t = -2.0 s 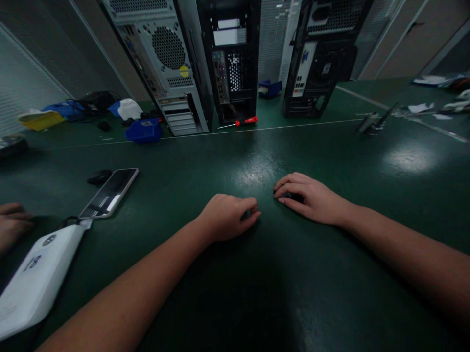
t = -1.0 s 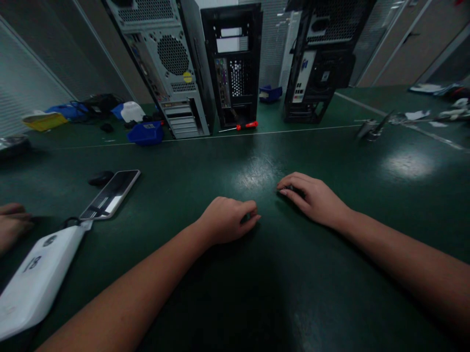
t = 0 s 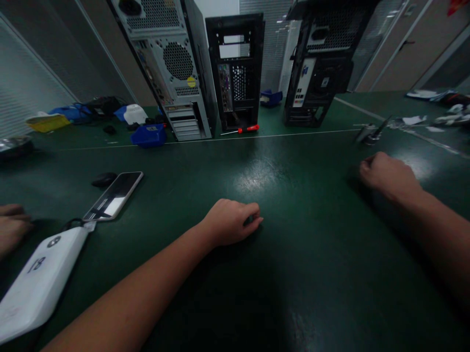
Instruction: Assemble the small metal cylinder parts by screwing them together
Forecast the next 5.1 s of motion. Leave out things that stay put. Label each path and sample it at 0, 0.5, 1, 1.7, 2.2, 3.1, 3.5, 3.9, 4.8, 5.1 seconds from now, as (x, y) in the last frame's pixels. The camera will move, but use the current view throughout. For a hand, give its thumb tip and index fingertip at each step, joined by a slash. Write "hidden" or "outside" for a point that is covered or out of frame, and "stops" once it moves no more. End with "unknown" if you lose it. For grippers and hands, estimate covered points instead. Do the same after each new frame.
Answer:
small metal cylinder part: (348, 173) (368, 167) (368, 167) (369, 167) hidden hidden (360, 169) (349, 171) (359, 162) (365, 162)
right hand: (361, 166)/(366, 169) (357, 170)/(361, 169) (356, 170)/(358, 170) (355, 171)/(363, 170) (354, 165)/(359, 165) (365, 155)/(365, 156) (361, 154)/(360, 155) (356, 158)/(357, 158) (370, 149)/(366, 151) (372, 151)/(370, 152)

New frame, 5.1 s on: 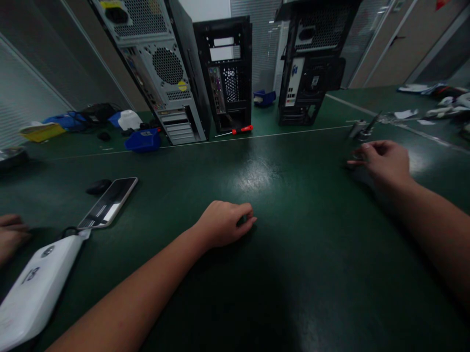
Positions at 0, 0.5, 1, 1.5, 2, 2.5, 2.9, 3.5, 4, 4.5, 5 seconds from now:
right hand: (362, 147)/(360, 148) (349, 155)/(354, 149) (357, 156)/(359, 148) (357, 154)/(359, 146) (357, 153)/(356, 145) (357, 153)/(355, 145) (354, 156)/(352, 147) (349, 156)/(354, 152) (356, 152)/(350, 149) (353, 153)/(348, 149) (350, 154)/(345, 151)

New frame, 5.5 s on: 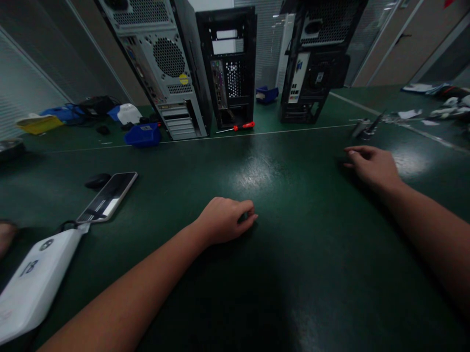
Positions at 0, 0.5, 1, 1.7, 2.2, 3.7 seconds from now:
small metal cylinder part: (346, 159) (346, 159) (350, 158) (341, 161) hidden (262, 209)
right hand: (350, 154)/(345, 151) (349, 154)/(345, 151) (354, 153)/(356, 152) (342, 154)/(340, 150) (274, 206)/(257, 194) (272, 217)/(254, 206)

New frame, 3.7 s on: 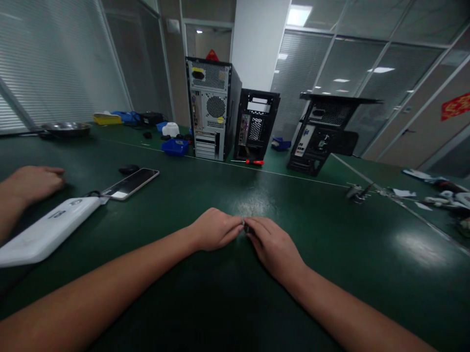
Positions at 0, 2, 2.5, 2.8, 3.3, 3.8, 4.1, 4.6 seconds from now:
small metal cylinder part: (247, 228) hidden (341, 224) (346, 228) stops
left hand: (242, 229)/(238, 230) (232, 295)/(241, 286) (216, 221)/(208, 220) (218, 228)/(208, 230) stops
right hand: (253, 236)/(241, 222) (339, 213)/(339, 216) (347, 215)/(346, 217) (359, 213)/(351, 214) (351, 219)/(354, 216) (354, 224)/(355, 217) stops

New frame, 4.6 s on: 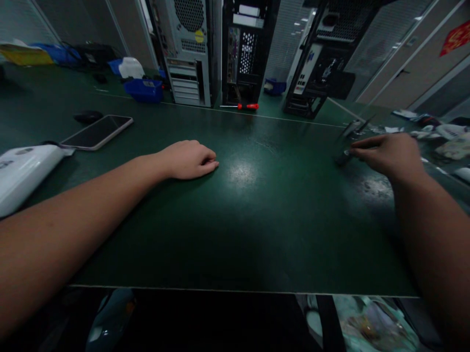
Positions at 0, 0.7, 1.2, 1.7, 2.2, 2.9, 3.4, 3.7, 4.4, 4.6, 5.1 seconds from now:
small metal cylinder part: (343, 157) (343, 157) (344, 159) hidden hidden (257, 181) (257, 184) (273, 159) hidden hidden hidden
left hand: (217, 167)/(206, 171) (217, 168)/(206, 171) (217, 167)/(206, 172) (217, 168)/(206, 171) (218, 169)/(208, 172) (249, 193)/(241, 191) (248, 193)/(246, 186) (245, 185)/(240, 184) (251, 193)/(242, 191) (251, 193)/(239, 192) (240, 184)/(225, 187)
right hand: (353, 151)/(355, 147) (353, 150)/(353, 146) (348, 153)/(354, 153) (337, 157)/(332, 154) (327, 156)/(324, 153) (256, 192)/(250, 178) (258, 197)/(247, 182) (271, 169)/(260, 151) (257, 196)/(253, 188) (261, 191)/(254, 184) (325, 143)/(321, 138)

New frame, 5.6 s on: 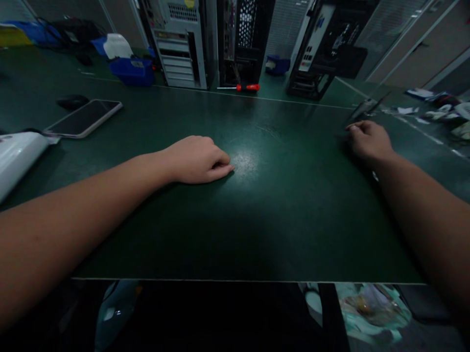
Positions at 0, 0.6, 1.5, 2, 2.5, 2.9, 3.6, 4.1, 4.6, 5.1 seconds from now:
small metal cylinder part: hidden hidden (354, 144) (360, 138) (364, 133) (364, 134) (362, 134) (360, 135) stops
right hand: (351, 128)/(346, 130) (372, 125)/(365, 128) (353, 132)/(356, 131) (366, 131)/(365, 128) (374, 128)/(366, 125) (371, 129)/(367, 125) (370, 131)/(367, 125) (369, 130)/(366, 125) (362, 130)/(360, 126) (363, 130)/(361, 126)

